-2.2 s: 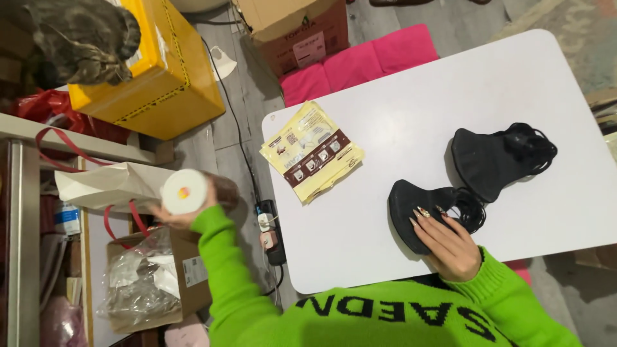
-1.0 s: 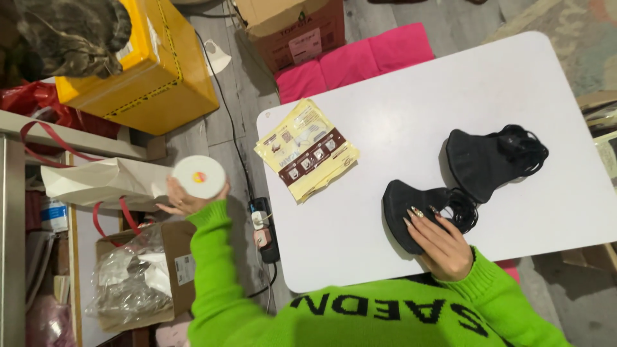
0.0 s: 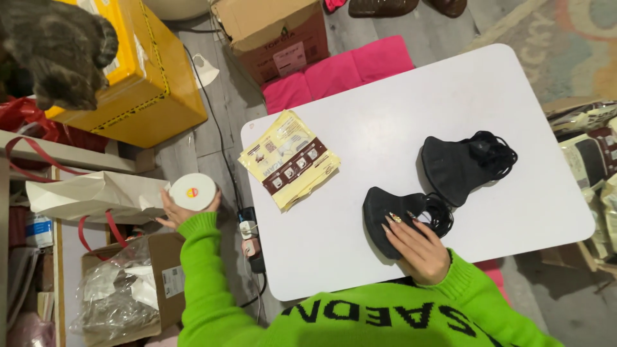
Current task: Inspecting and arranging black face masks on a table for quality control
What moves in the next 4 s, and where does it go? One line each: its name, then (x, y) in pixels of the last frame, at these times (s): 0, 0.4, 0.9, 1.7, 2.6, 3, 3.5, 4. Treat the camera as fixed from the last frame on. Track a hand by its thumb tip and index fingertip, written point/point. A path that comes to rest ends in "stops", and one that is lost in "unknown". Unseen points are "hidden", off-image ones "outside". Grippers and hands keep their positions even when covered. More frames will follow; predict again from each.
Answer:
stack of black face masks: (401, 220) (401, 220) (401, 220) (401, 220) (407, 223) (405, 252) (390, 222) (394, 226)
left hand: (219, 198)/(160, 191) (213, 185)/(158, 187) (210, 177)/(162, 190) (194, 165)/(148, 192) (243, 221)/(241, 201) (399, 262)/(386, 228) (377, 228)/(367, 212) (383, 228)/(373, 213)
right hand: (394, 246)/(384, 235) (402, 246)/(388, 233) (407, 239)/(392, 227) (406, 239)/(390, 227) (414, 255)/(404, 239) (414, 300)/(394, 285) (443, 247)/(441, 227) (442, 201)/(454, 184)

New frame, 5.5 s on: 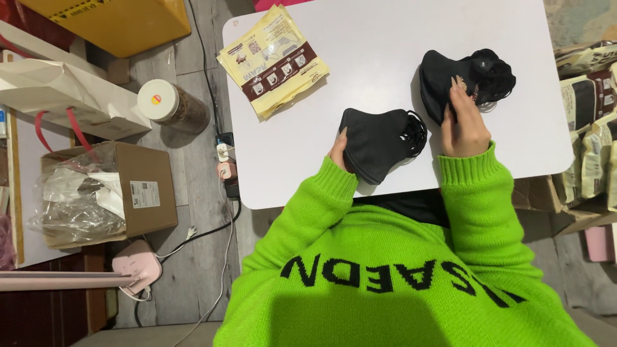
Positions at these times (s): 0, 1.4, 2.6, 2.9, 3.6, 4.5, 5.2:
black face mask: (461, 81) (386, 139) hidden hidden hidden hidden hidden
black face mask: hidden (456, 80) (456, 80) (457, 78) (473, 88) (381, 135) hidden
left hand: (364, 133)/(354, 122) (364, 142)/(363, 126) (356, 132)/(355, 119) (320, 136)/(321, 124) (304, 150)/(305, 138) (359, 132)/(355, 119) (362, 135)/(356, 119)
right hand: (447, 105)/(450, 89) (364, 175)/(355, 164) (433, 119)/(444, 100) (439, 114)/(449, 99) (461, 141)/(459, 130) (375, 171)/(362, 167) (448, 108)/(476, 85)

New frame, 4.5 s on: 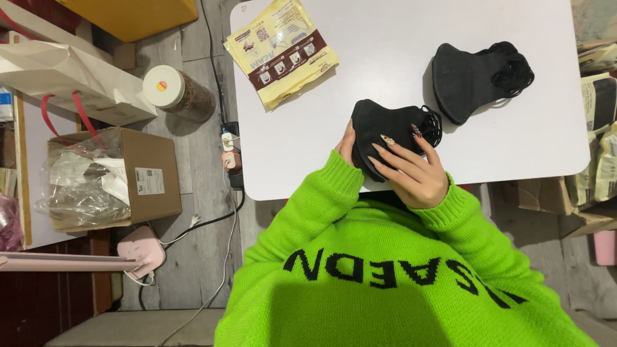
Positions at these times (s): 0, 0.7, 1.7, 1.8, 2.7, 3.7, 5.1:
black face mask: (474, 78) (474, 78) (475, 81) (475, 81) (503, 91) (391, 133) hidden
right hand: (384, 170)/(371, 165) (463, 107)/(495, 83) (455, 113)/(471, 93) (457, 114)/(472, 94) (502, 114)/(509, 100) (379, 172)/(370, 159) (445, 118)/(463, 97)

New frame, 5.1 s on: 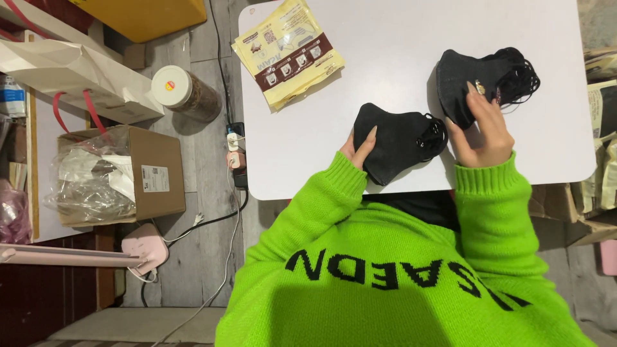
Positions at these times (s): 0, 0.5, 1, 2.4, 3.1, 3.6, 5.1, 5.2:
clear jar with white lid: (185, 93) (185, 93) (185, 93) (185, 93) (181, 78) (186, 72) (167, 51) (153, 40)
black face mask: (479, 83) (480, 79) (554, 84) hidden hidden hidden hidden hidden
left hand: (374, 133)/(370, 116) (374, 133)/(370, 116) (374, 132)/(370, 115) (388, 156)/(386, 130) (199, 71)/(142, 75) (206, 79)/(159, 60) (167, 49)/(94, 52) (169, 43)/(99, 27)
right hand: (450, 121)/(469, 99) (471, 110)/(473, 97) (522, 135)/(537, 131) (410, 148)/(424, 113) (408, 160)/(400, 134) (423, 142)/(408, 127) (422, 137)/(410, 121) (420, 134)/(409, 121)

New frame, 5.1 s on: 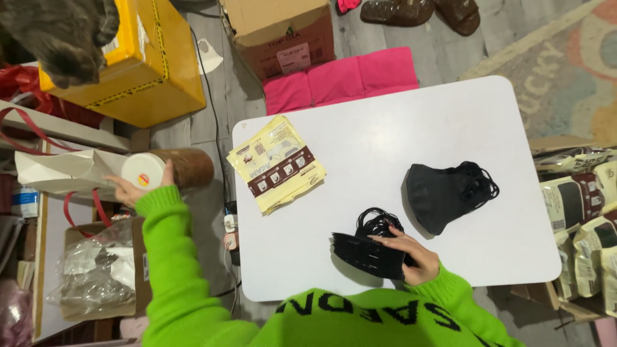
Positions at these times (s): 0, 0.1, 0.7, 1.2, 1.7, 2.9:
clear jar with white lid: (168, 170) (155, 170) (173, 189) (182, 183) (194, 185) (179, 136)
left hand: (168, 163)/(102, 179) (169, 163)/(108, 163) (192, 183)/(144, 180) (201, 179)/(161, 168) (199, 182)/(145, 171) (197, 136)/(143, 117)
right hand: (397, 261)/(385, 243) (395, 257)/(384, 243) (384, 262)/(374, 240) (383, 259)/(378, 239) (383, 254)/(379, 238) (395, 249)/(384, 234)

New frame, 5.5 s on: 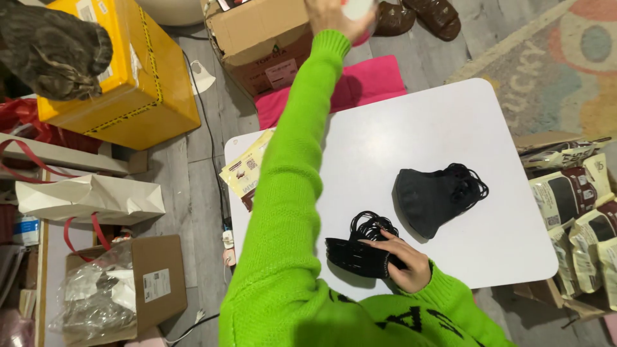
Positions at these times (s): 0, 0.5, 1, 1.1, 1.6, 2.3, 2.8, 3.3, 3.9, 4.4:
clear jar with white lid: (357, 13) (371, 15) (387, 27) (384, 19) (382, 34) (378, 52) (372, 41) (271, 125) (183, 198) (157, 219)
stack of black face masks: (360, 254) (363, 253) (363, 255) (361, 255) (367, 254) (365, 258) (363, 252) (361, 255) (380, 252) (363, 248)
left hand: (376, 4)/(346, 6) (389, 22)/outside (389, 53)/(385, 2) (393, 48)/(380, 6) (399, 53)/(374, 2) (391, 70)/(380, 16) (389, 29)/(342, 17) unknown
right hand: (386, 256)/(374, 243) (389, 255)/(377, 242) (390, 257)/(378, 244) (388, 256)/(376, 244) (389, 257)/(377, 243) (387, 256)/(375, 246) (383, 258)/(375, 242) (383, 272)/(379, 248) (400, 255)/(400, 243) (378, 260)/(386, 219)

